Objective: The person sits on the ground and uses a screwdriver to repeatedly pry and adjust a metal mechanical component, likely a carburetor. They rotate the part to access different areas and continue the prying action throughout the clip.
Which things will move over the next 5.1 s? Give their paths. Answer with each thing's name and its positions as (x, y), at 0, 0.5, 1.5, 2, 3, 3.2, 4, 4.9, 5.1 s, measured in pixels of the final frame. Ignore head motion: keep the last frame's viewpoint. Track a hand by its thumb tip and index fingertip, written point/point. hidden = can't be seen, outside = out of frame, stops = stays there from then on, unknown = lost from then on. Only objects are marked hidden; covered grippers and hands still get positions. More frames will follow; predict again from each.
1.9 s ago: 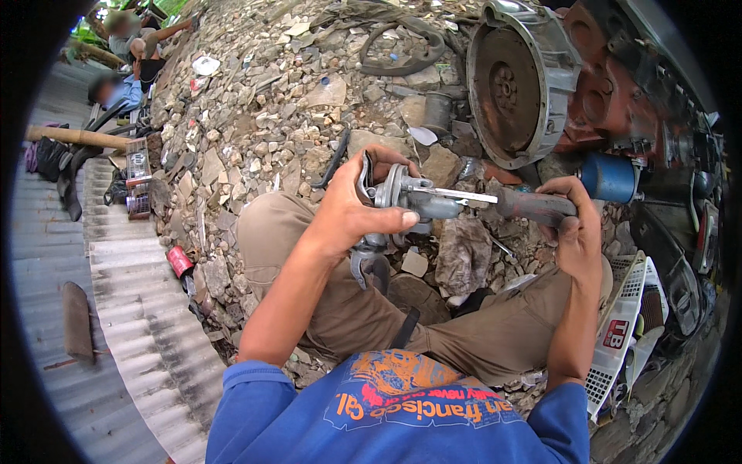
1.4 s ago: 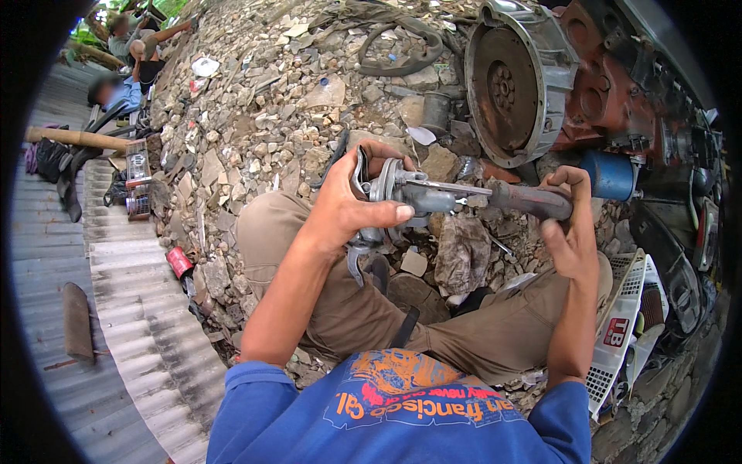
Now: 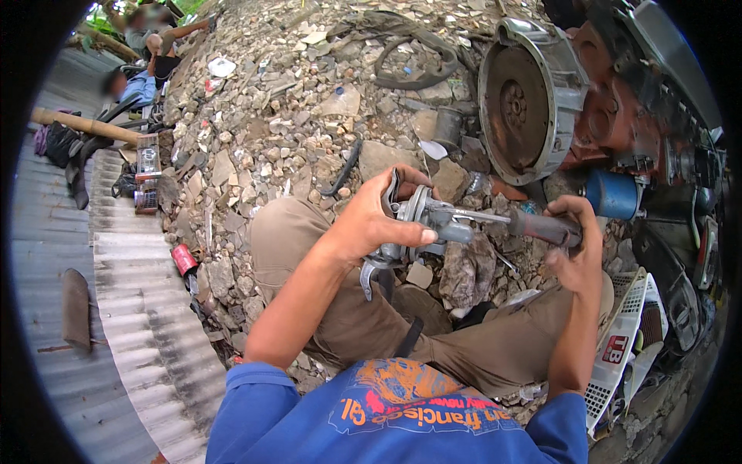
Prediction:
grey metal carburetor-like pump: (417, 218) (418, 215) (409, 211) (423, 207) (486, 189) (483, 202) (502, 130) (529, 172) (518, 181)
dark-handled screwdriver: (517, 223) (517, 221) (510, 225) (525, 214) (550, 187) (557, 184) (581, 148) (595, 238) (588, 263)
left hand: (426, 239)/(425, 184) (428, 229)/(427, 178) (422, 233)/(422, 177) (436, 219)/(426, 170) (438, 165)/(478, 147) (436, 190)/(468, 151) (448, 90)/(495, 94) (508, 194)/(504, 122) (494, 203)/(492, 125)
right hand: (543, 246)/(556, 207) (544, 246)/(551, 211) (539, 248)/(549, 217) (557, 224)/(550, 213) (544, 181)/(524, 178) (533, 186)/(527, 184) (549, 156)/(549, 145) (544, 232)/(562, 200) (531, 251)/(551, 208)

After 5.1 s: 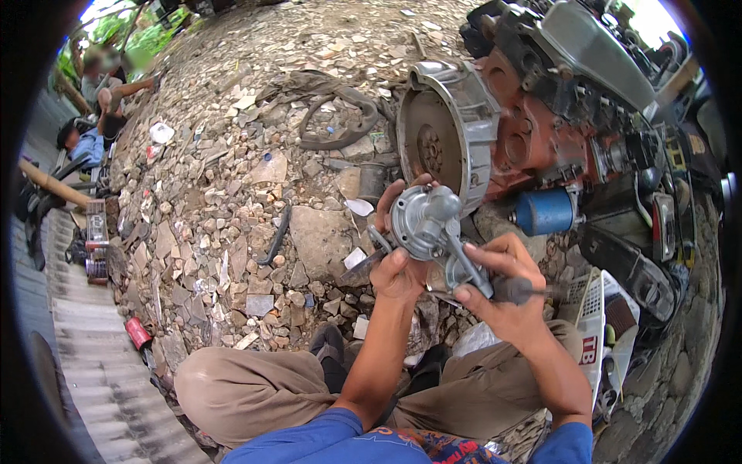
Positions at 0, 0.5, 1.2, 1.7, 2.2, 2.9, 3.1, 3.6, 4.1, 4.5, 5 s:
grey metal carburetor-like pump: (429, 229) (423, 246) (411, 245) (393, 243) (413, 244) (424, 246) (433, 234) (439, 234) (434, 240) stops
dark-handled screwdriver: (519, 290) (505, 338) (463, 352) (528, 232) (501, 196) (464, 218) (475, 208) (488, 207) (480, 211) stops
left hand: (405, 255)/(399, 178) (394, 290)/(377, 200) (381, 280)/(378, 198) (373, 276)/(365, 200) (392, 273)/(388, 199) (399, 256)/(412, 194) (410, 238)/(420, 195) (414, 222)/(418, 197) (406, 226)/(421, 206) (402, 222)/(409, 207) (389, 218)/(414, 208)
right hand: (456, 292)/(468, 247) (447, 322)/(454, 282) (431, 323)/(431, 282) (502, 256)/(515, 235) (459, 223)/(458, 203) (444, 232)/(440, 226) (455, 224)/(451, 222) (461, 224)/(460, 206) (445, 248)/(462, 212) (436, 252)/(455, 216) (432, 255)/(453, 214)

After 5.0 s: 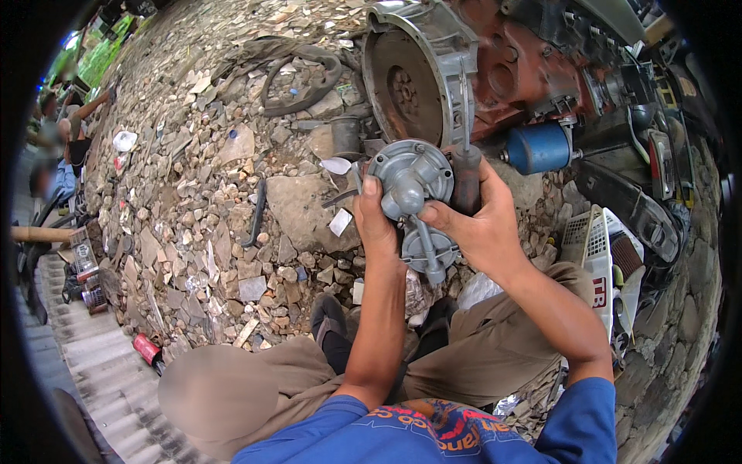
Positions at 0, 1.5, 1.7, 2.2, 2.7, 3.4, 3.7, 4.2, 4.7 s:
grey metal carburetor-like pump: (414, 193) (414, 201) (404, 194) (362, 194) (364, 198) (362, 206) (349, 212) (345, 209) (352, 206)
dark-handled screwdriver: (466, 158) (473, 167) (457, 151) (459, 189) (462, 197) (464, 192) (444, 198) (437, 200) (438, 210)
left hand: (361, 177)/(391, 160) (375, 173)/(400, 165) (365, 171)/(376, 161) (334, 178)/(323, 178) (348, 180)/(324, 177) (349, 188)/(317, 186) (341, 198)/(303, 194) (347, 195)/(310, 193) (361, 195)/(323, 186)
right hand: (418, 213)/(437, 160) (438, 193)/(441, 173) (453, 179)/(462, 158) (485, 199)/(480, 177) (489, 221)/(485, 183) (490, 213)/(496, 185) (461, 221)/(467, 192) (449, 215)/(451, 195) (440, 211)/(450, 214)

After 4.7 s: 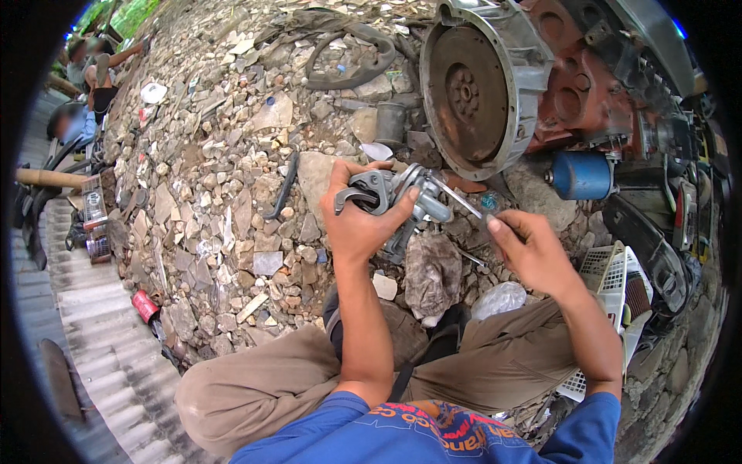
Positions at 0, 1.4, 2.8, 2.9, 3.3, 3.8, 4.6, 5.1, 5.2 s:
grey metal carburetor-like pump: (402, 201) (404, 208) (465, 150) (491, 142) (480, 198) (431, 233) (415, 258) (414, 250) (413, 248)
dark-handled screwdriver: (488, 220) (485, 224) (506, 172) (525, 167) (527, 209) (493, 243) (458, 272) (455, 264) (456, 260)
left hand: (414, 191)/(375, 174) (416, 198)/(384, 183) (351, 187)/(412, 111) (302, 181)/(426, 93) (491, 275)/(498, 152) (440, 301)/(464, 185) (400, 347)/(460, 221) (411, 328)/(455, 217) (411, 319)/(451, 220)
right hand: (491, 223)/(497, 227) (484, 233)/(492, 221) (470, 203)/(496, 161) (488, 194)/(513, 155) (490, 235)/(511, 187) (471, 270)/(487, 213) (473, 310)/(480, 245) (465, 302)/(485, 253) (464, 299)/(482, 251)

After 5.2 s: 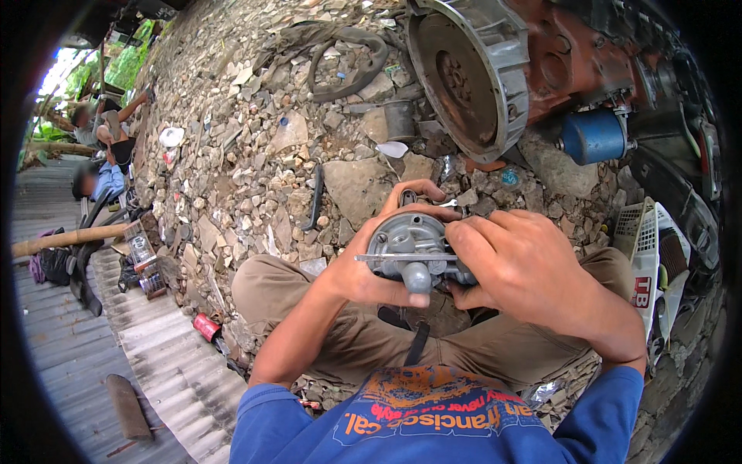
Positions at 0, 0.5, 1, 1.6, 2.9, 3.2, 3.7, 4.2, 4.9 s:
grey metal carburetor-like pump: (413, 252) (423, 228) (413, 205) (416, 203) (422, 222) (428, 228) (431, 234) (435, 239) (437, 241)
dark-handled screwdriver: (451, 258) (507, 182) (489, 202) (502, 206) (489, 223) (504, 238) (508, 239) (511, 253) (513, 252)
left hand: (419, 313)/(448, 219) (436, 268)/(445, 183) (440, 229)/(410, 162) (442, 230)/(411, 160) (432, 246)/(417, 192) (443, 257)/(428, 198) (446, 261)/(430, 200) (449, 266)/(436, 205) (450, 266)/(435, 205)
right hand: (466, 290)/(471, 248) (473, 231)/(491, 158) (505, 218)/(494, 176) (518, 210)/(507, 185) (501, 243)/(492, 202) (509, 260)/(509, 223) (519, 256)/(510, 219) (513, 275)/(515, 244) (512, 266)/(515, 234)

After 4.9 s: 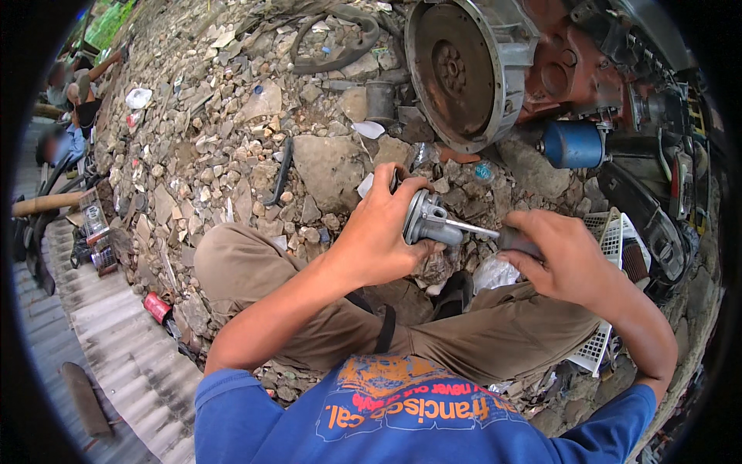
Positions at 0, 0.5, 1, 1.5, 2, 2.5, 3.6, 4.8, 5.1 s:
grey metal carburetor-like pump: (425, 222) (430, 232) (430, 228) (436, 206) (415, 165) (435, 145) (448, 178) (459, 207) (466, 211)
dark-handled screwdriver: (507, 238) (508, 253) (507, 249) (514, 232) (499, 164) (519, 168) (549, 216) (528, 272) (533, 284)
left hand: (436, 249)/(427, 185) (437, 258)/(432, 194) (437, 256)/(433, 191) (447, 237)/(439, 174) (432, 173)/(422, 136) (386, 91)/(423, 109) (423, 150)/(453, 108) (298, 195)/(468, 97) (325, 266)/(469, 86)
right hand: (505, 251)/(510, 221) (500, 270)/(501, 261) (497, 269)/(506, 234) (495, 266)/(506, 223) (474, 203)/(489, 132) (473, 203)/(487, 152) (500, 226)/(521, 182) (505, 262)/(506, 215) (508, 267)/(513, 222)

